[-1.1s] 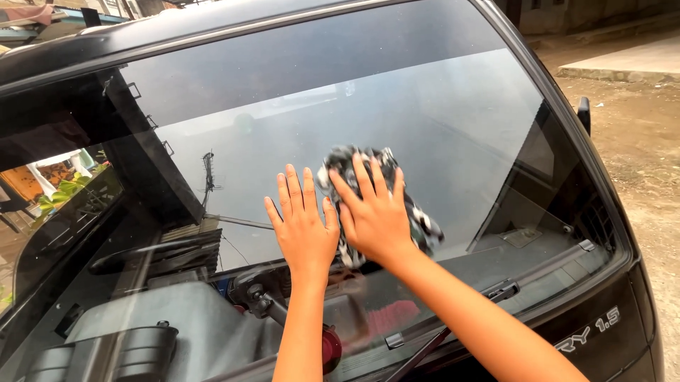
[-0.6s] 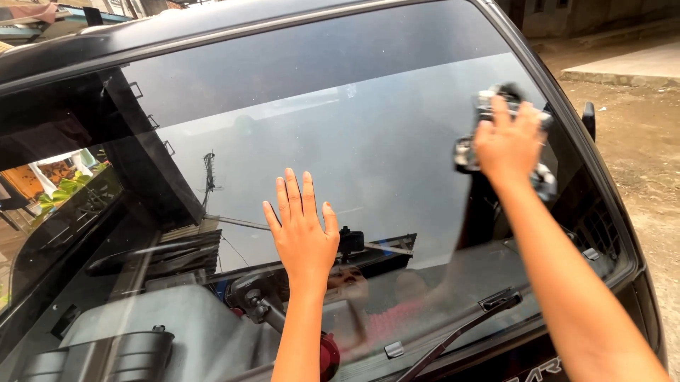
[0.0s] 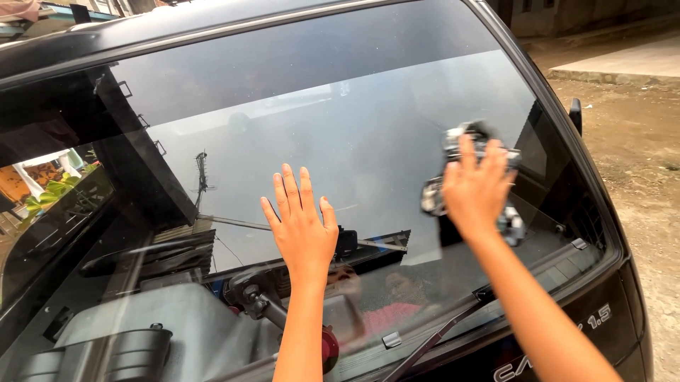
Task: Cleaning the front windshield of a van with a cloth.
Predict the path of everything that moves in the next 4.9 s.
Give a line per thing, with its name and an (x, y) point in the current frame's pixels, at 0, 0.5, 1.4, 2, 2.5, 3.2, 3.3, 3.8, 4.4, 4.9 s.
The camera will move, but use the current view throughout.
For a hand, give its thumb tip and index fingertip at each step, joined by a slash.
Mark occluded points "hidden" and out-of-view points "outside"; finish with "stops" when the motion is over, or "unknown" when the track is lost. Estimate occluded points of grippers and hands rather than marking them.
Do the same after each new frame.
black and white patterned cloth: (474, 183) (371, 200) (554, 163) (397, 170) (400, 162) (564, 166) (560, 164) (395, 171) (393, 158) (518, 144)
right hand: (455, 164)/(469, 135) (343, 203)/(333, 168) (535, 144)/(552, 123) (364, 168)/(369, 133) (372, 160)/(365, 129) (550, 150)/(564, 130) (546, 146)/(561, 127) (366, 169)/(367, 137) (366, 156)/(359, 127) (500, 129)/(521, 101)

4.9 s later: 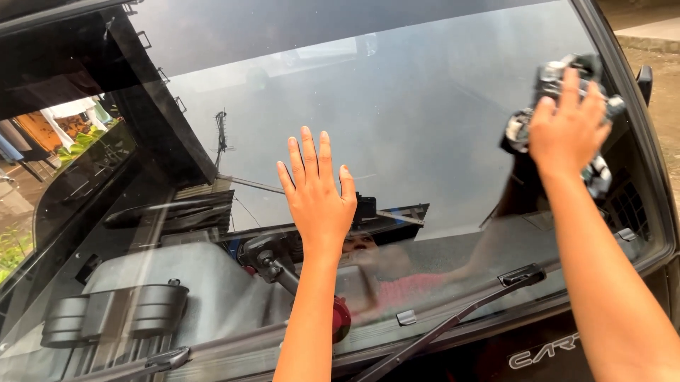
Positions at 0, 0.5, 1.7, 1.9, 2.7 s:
black and white patterned cloth: (565, 121) (565, 144) (452, 116) (527, 105) (521, 167)
right hand: (547, 102)/(577, 70) (550, 124)/(582, 100) (427, 109)/(431, 72) (507, 89)/(523, 57) (501, 152)/(525, 119)

